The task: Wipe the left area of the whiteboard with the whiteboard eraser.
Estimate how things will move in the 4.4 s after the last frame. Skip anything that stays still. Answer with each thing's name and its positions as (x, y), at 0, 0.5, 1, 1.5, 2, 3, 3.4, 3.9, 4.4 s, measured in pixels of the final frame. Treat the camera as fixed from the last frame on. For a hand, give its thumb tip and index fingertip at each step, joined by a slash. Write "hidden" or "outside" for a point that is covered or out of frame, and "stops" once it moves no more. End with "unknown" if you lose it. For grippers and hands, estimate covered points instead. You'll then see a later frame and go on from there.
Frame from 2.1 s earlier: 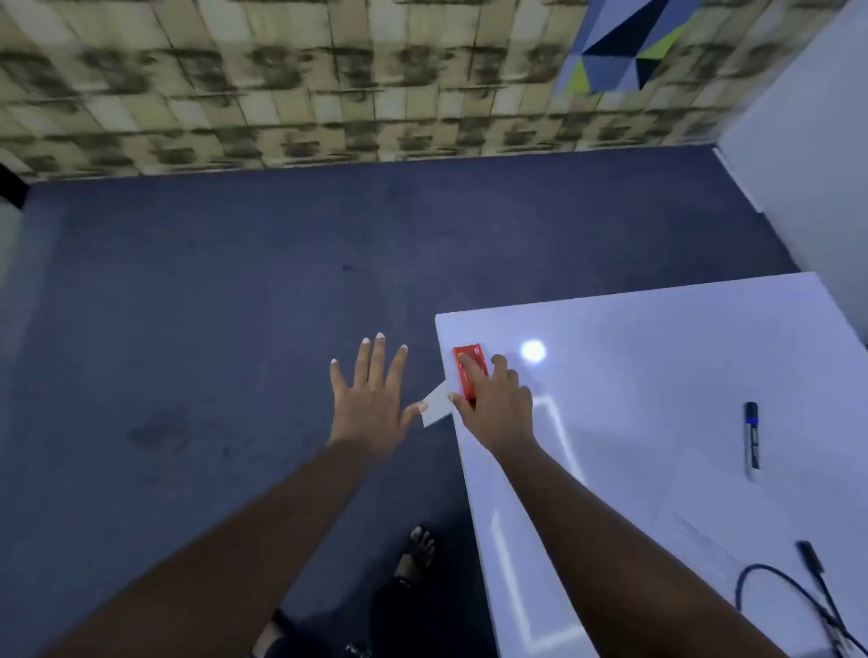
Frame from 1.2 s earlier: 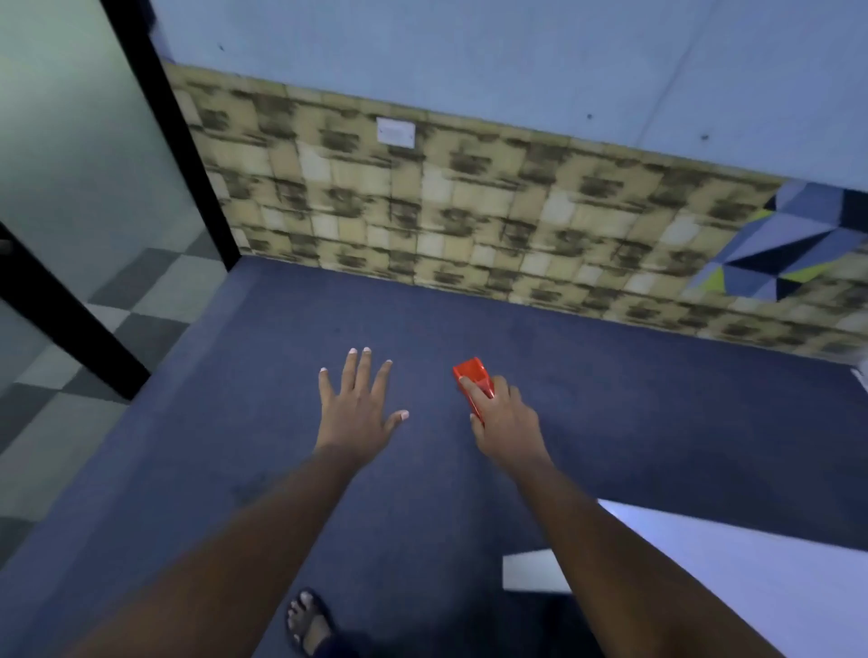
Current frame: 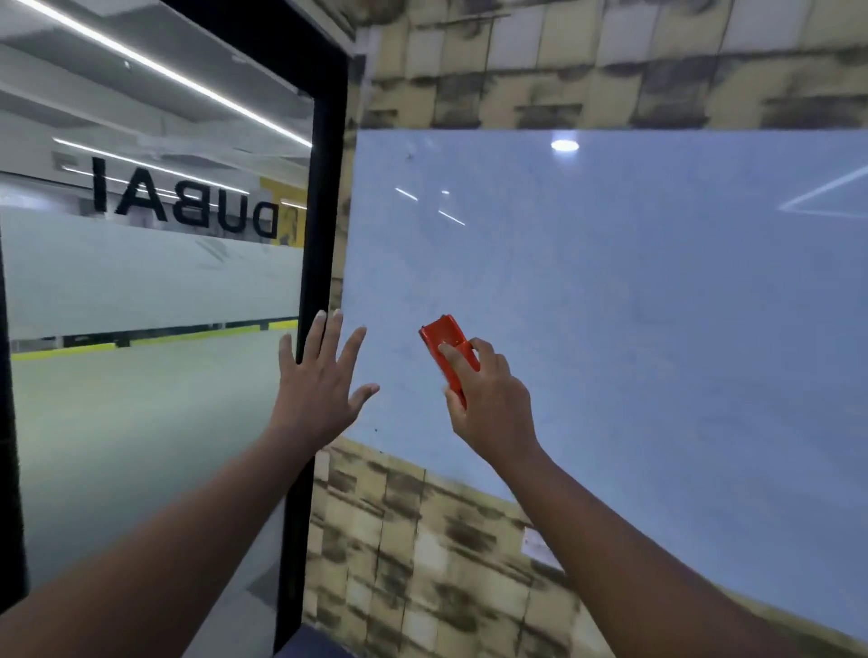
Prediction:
red whiteboard eraser: (452, 355) (381, 259) (377, 222) (377, 189) (378, 163) (385, 156) (365, 177) (365, 182) (385, 176)
left hand: (367, 381)/(347, 327) (314, 280)/(299, 249) (333, 247)/(324, 227) (347, 208)/(341, 194) (353, 179)/(349, 161) (350, 191)/(352, 176) (350, 199)/(350, 183) (349, 206)/(350, 190) (348, 215)/(349, 200)
right hand: (450, 394)/(451, 345) (382, 287)/(381, 253) (382, 242)/(379, 215) (382, 206)/(378, 183) (383, 178)/(382, 161) (382, 168)/(385, 153) (373, 185)/(372, 171) (367, 191)/(368, 179) (388, 185)/(389, 173)

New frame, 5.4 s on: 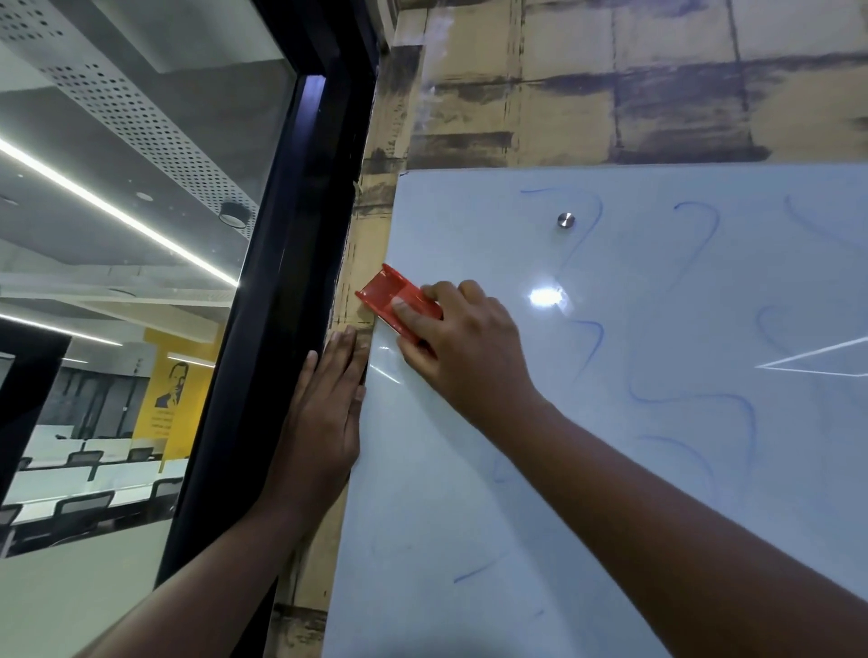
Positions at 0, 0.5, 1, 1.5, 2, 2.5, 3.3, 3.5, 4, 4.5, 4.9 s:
red whiteboard eraser: (406, 308) (405, 345) (536, 332) (449, 380) (424, 443) (515, 457) (545, 537) (430, 563) (503, 601) outside outside
left hand: (355, 385)/(360, 338) (358, 387)/(360, 340) (346, 414)/(354, 366) (342, 436)/(344, 386) (345, 451)/(345, 402) (336, 482)/(339, 436) (321, 528)/(334, 481) (317, 536)/(332, 487) (302, 600)/(322, 546) outside/(309, 602) outside/(307, 634)
right hand: (416, 326)/(419, 293) (414, 371)/(416, 331) (525, 359)/(531, 323) (460, 410)/(458, 371) (427, 480)/(442, 423) (516, 496)/(544, 435) (542, 577)/(580, 515) (440, 610)/(460, 530) (506, 651)/(536, 570) outside outside/(517, 645)

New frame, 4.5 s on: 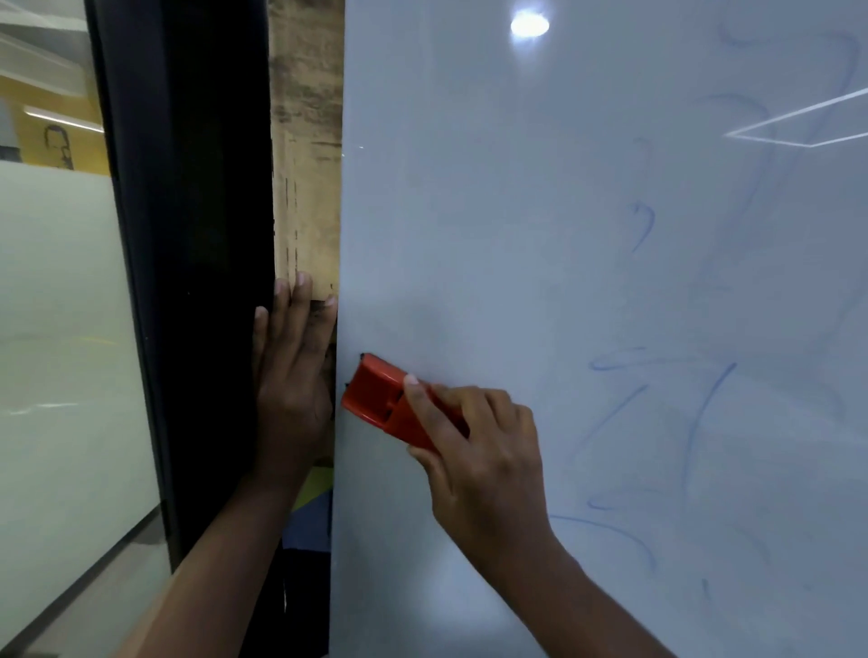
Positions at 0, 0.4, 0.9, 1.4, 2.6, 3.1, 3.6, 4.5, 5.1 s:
red whiteboard eraser: (404, 408) (499, 339) (473, 417) (428, 480) (470, 490) (393, 624) (387, 646) outside (543, 630)
left hand: (325, 344)/(313, 295) (314, 367)/(317, 322) (311, 415)/(317, 368) (316, 447)/(309, 396) (320, 494)/(327, 443) (317, 501)/(323, 446) (324, 562)/(321, 502) (339, 614)/(321, 523) (406, 640)/(395, 572)
right hand: (418, 444)/(418, 381) (490, 375)/(535, 307) (486, 452)/(521, 395) (432, 526)/(451, 458) (467, 526)/(499, 470) (408, 642)/(403, 585) outside/(389, 619) outside (512, 656)/(561, 639)

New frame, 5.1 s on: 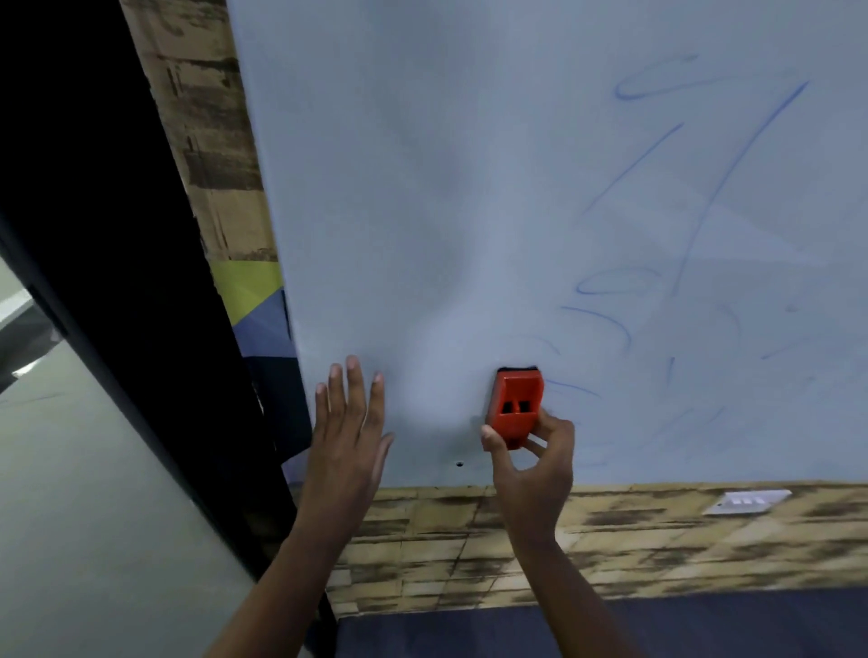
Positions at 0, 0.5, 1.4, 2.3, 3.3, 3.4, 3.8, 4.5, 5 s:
red whiteboard eraser: (515, 407) (482, 427) (492, 484) (577, 469) (519, 490) (526, 488) (699, 322) (689, 270) (544, 282)
left hand: (388, 426)/(370, 368) (399, 451)/(395, 369) (413, 466)/(399, 365) (418, 466)/(401, 370) (429, 435)/(403, 378) (426, 438)/(402, 378) (427, 398)/(401, 329) (466, 348)/(419, 269) (422, 227)/(403, 142)
right hand: (487, 429)/(532, 413) (455, 446)/(494, 440) (496, 484)/(499, 491) (582, 465)/(572, 475) (525, 501)/(510, 469) (525, 492)/(521, 455) (668, 334)/(732, 302) (661, 294)/(726, 241) (530, 314)/(567, 242)

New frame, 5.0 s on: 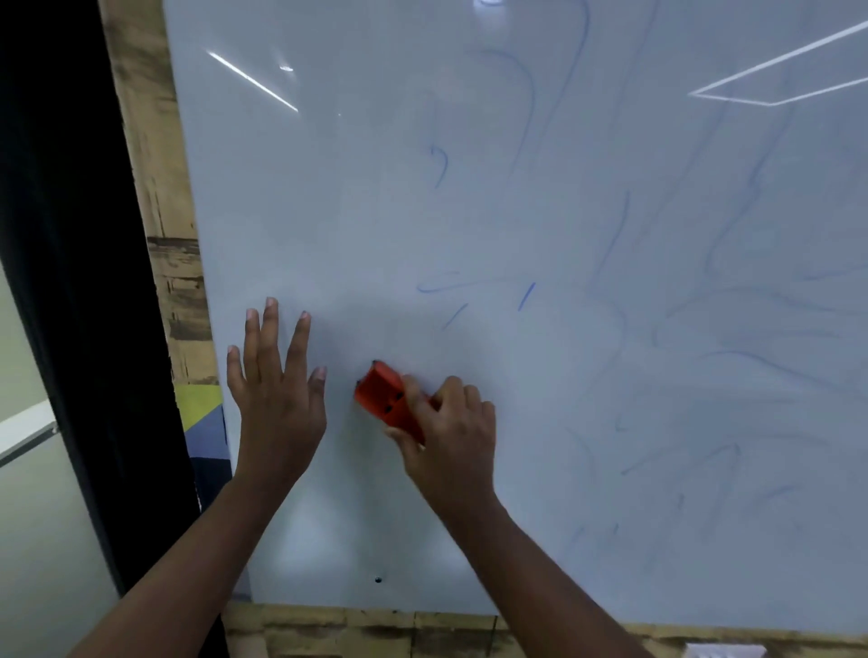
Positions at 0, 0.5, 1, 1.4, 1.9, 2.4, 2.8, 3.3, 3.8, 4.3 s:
red whiteboard eraser: (400, 403) (581, 307) (420, 292) (612, 204) (394, 154) (579, 62) (370, 56) outside outside outside
left hand: (310, 365)/(296, 315) (338, 296)/(318, 241) (336, 305)/(319, 252) (329, 292)/(311, 239) (284, 107)/(256, 25) (302, 70)/outside (297, 76)/outside (288, 15)/outside outside outside
right hand: (393, 427)/(414, 375) (561, 313)/(619, 275) (426, 305)/(448, 235) (580, 201)/(651, 148) (383, 185)/(404, 92) (538, 61)/outside (373, 68)/outside outside outside outside

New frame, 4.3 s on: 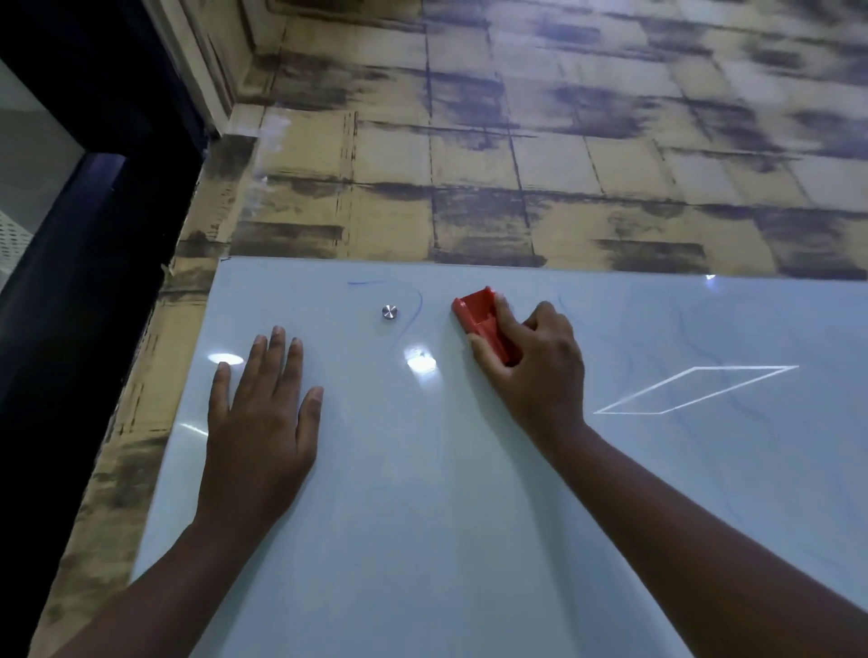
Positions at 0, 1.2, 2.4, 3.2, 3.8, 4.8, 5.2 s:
red whiteboard eraser: (487, 326) (329, 284) (551, 296) (431, 329) (458, 330) (526, 469) (669, 411)
left hand: (305, 394)/(285, 343) (297, 395)/(286, 346) (427, 404)/(410, 354) (424, 414)/(409, 366) (418, 420)/(411, 367) (446, 521)/(419, 457) (452, 567)/(425, 496)
right hand: (480, 337)/(503, 291) (333, 289)/(311, 245) (553, 312)/(555, 280) (443, 348)/(428, 306) (474, 348)/(456, 312) (546, 492)/(529, 448) (676, 427)/(674, 385)

